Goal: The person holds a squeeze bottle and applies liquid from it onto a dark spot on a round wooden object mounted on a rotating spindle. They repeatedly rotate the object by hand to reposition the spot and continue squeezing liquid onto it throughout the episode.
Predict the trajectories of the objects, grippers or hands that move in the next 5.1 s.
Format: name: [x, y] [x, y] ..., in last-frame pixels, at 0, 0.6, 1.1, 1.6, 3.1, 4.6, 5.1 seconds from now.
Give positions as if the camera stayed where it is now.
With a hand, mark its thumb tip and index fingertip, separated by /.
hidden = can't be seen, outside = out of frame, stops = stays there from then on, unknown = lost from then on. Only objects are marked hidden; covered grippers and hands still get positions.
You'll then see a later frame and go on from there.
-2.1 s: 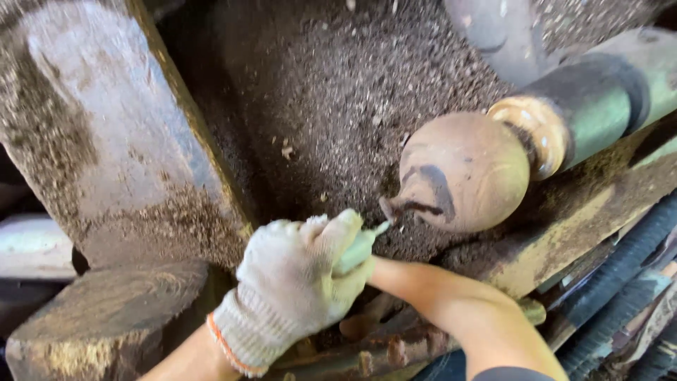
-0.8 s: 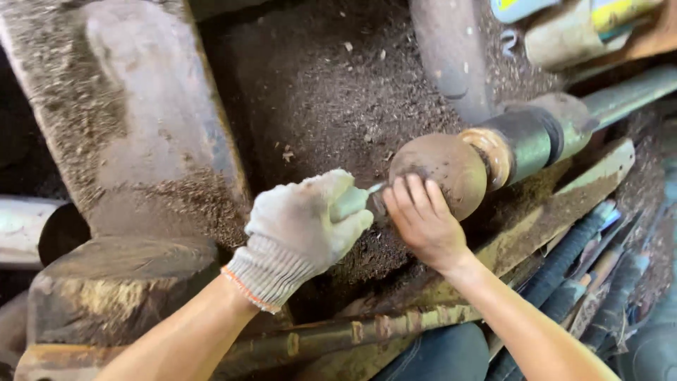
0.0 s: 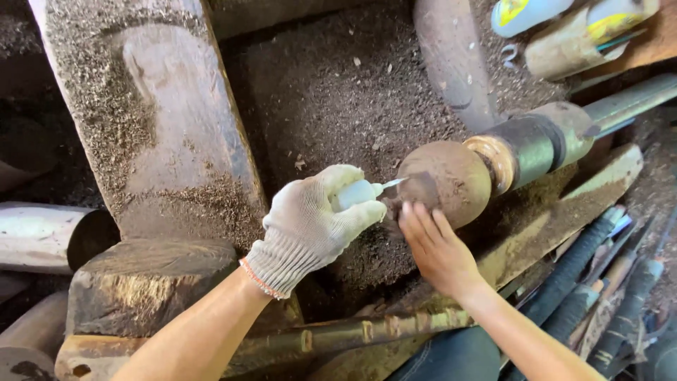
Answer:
small white plastic squeeze bottle: [355, 195] [374, 207] [385, 215] [383, 213] [368, 217] [336, 174] [350, 181]
round wooden vase: [443, 185] [443, 185] [443, 185] [443, 185] [454, 173] [439, 175] [439, 175]
left hand: [381, 211]/[357, 176] [398, 224]/[381, 187] [406, 231]/[393, 201] [403, 226]/[389, 193] [387, 229]/[366, 205] [354, 184]/[325, 161] [361, 192]/[343, 182]
right hand: [418, 237]/[410, 208] [405, 263]/[401, 240] [406, 287]/[409, 276] [410, 285]/[412, 275] [479, 202]/[500, 169] [388, 194]/[378, 185] [398, 197]/[393, 196]

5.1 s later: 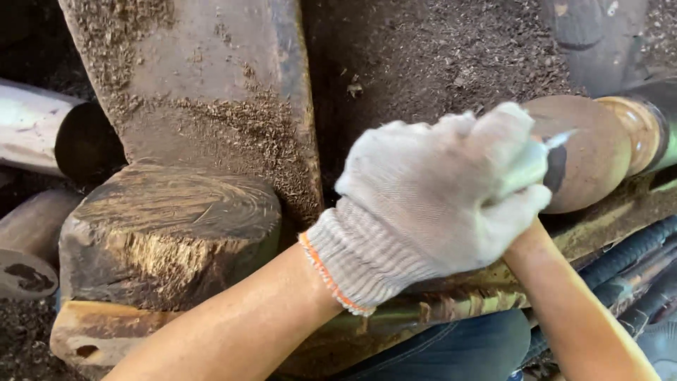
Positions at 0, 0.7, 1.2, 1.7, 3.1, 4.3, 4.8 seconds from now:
small white plastic squeeze bottle: [524, 166] [462, 205] [466, 197] [459, 192] [468, 199] stops
round wooden vase: [573, 153] [573, 153] [573, 153] [573, 153] [555, 160] [550, 157] [549, 157]
left hand: [544, 188]/[506, 163] [482, 221]/[440, 207] [488, 215]/[452, 192] [479, 205]/[439, 192] [493, 220]/[464, 195] [485, 221]/[455, 191] [485, 220]/[460, 192]
right hand: [477, 169]/[465, 164] [448, 278]/[469, 253] [451, 279]/[481, 249] [508, 277]/[578, 257] [579, 128]/[625, 103] [597, 133]/[638, 110] [619, 130]/[613, 117]

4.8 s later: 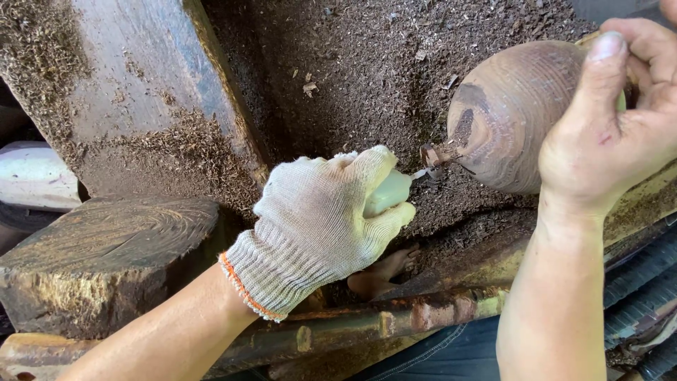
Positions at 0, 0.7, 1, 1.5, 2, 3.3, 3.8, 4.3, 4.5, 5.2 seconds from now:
small white plastic squeeze bottle: [387, 193] [400, 194] [410, 193] [396, 198] [424, 196] [415, 182] [416, 177] [411, 199] [410, 199] [388, 198]
round wooden vase: [518, 116] [539, 119] [547, 118] [543, 116] [538, 118] [529, 124] [528, 123] [530, 121] [530, 120] [519, 126]
left hand: [414, 211]/[384, 184] [429, 217]/[401, 179] [442, 216]/[423, 168] [427, 217]/[403, 165] [454, 215]/[435, 155] [449, 201]/[420, 139] [449, 200]/[423, 139] [437, 221]/[419, 161] [436, 221]/[417, 162] [419, 212]/[395, 155]
right hand: [610, 58]/[602, 43] outside outside [675, 95]/outside [669, 104]/outside [669, 110]/outside [670, 108]/outside [672, 105]/outside [668, 104]/outside [627, 171]/[625, 153]

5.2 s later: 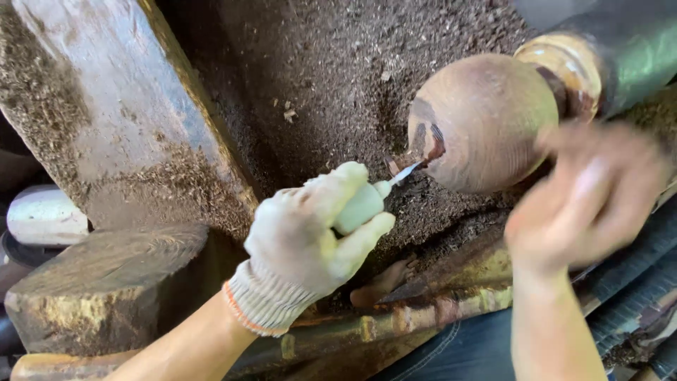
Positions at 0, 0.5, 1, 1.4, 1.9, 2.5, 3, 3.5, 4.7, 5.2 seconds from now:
small white plastic squeeze bottle: [359, 207] [245, 185] [243, 167] [265, 181] [278, 197] [269, 189] [277, 187] [333, 211] [339, 218] [297, 225]
left hand: [388, 218]/[362, 168] [285, 205]/[246, 142] [271, 182]/[241, 136] [295, 206]/[251, 138] [313, 225]/[280, 157] [303, 217]/[273, 149] [312, 212]/[281, 138] [366, 235]/[344, 171] [368, 234]/[348, 176] [329, 246]/[307, 186]
right hand: [577, 165]/[574, 149] [348, 245]/[349, 229] [346, 259]/[341, 247] [392, 185]/[393, 159] [399, 193]/[399, 187] [453, 192]/[413, 165] [393, 244]/[423, 183] [435, 246]/[447, 206] [436, 237]/[439, 209] [380, 278]/[367, 256]

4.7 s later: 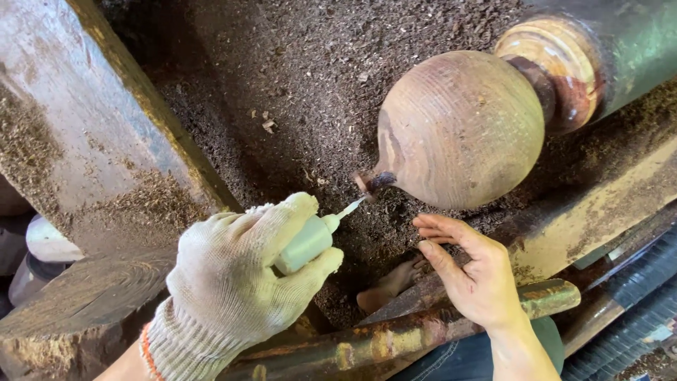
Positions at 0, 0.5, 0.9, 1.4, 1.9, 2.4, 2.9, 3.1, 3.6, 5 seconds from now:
small white plastic squeeze bottle: [304, 242] [254, 255] [154, 235] [89, 231] [137, 250] [100, 270] [123, 271] [150, 250] [285, 248] [295, 242]
round wooden vase: [460, 129] [460, 129] [460, 129] [460, 129] [460, 129] [460, 129] [460, 129] [496, 136] [485, 135] [476, 134]
left hand: [336, 257]/[309, 200] [285, 276]/[263, 215] [154, 252]/[163, 219] [96, 265]/[92, 224] [134, 278]/[144, 237] [97, 315]/[116, 260] [127, 303]/[124, 248] [150, 298]/[157, 204] [301, 275]/[301, 234] [316, 267]/[301, 233]
right hand: [424, 247]/[425, 217] [377, 285]/[364, 263] [388, 240]/[378, 229] [394, 208]/[361, 181] [347, 202]/[337, 188] [363, 194]/[367, 178] [381, 182]/[375, 159] [395, 133]/[416, 125] [514, 72]/[559, 2] [524, 70]/[541, 31]

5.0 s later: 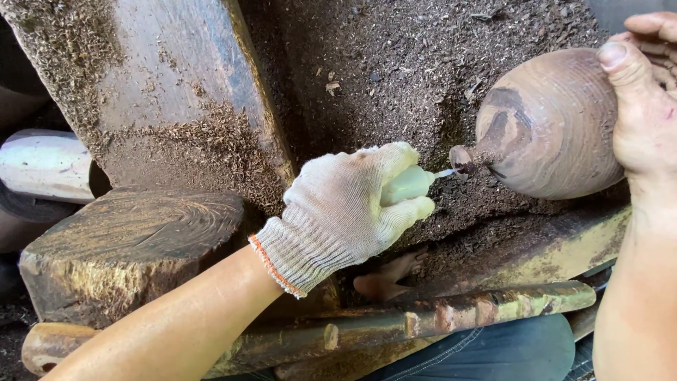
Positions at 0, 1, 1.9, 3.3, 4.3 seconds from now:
small white plastic squeeze bottle: [406, 185] [373, 151] [298, 114] [340, 165] [393, 194]
round wooden vase: [552, 124] [552, 145] [552, 145] [552, 145] [546, 137]
left hand: [433, 209]/[409, 178] [419, 192]/[399, 113] [309, 152]/[312, 93] [384, 216]/[365, 116] [423, 220]/[401, 187]
right hand: [612, 75]/[632, 45] [428, 259]/[420, 243] [430, 184]/[415, 166] [445, 200]/[444, 181] [592, 140]/[620, 109]

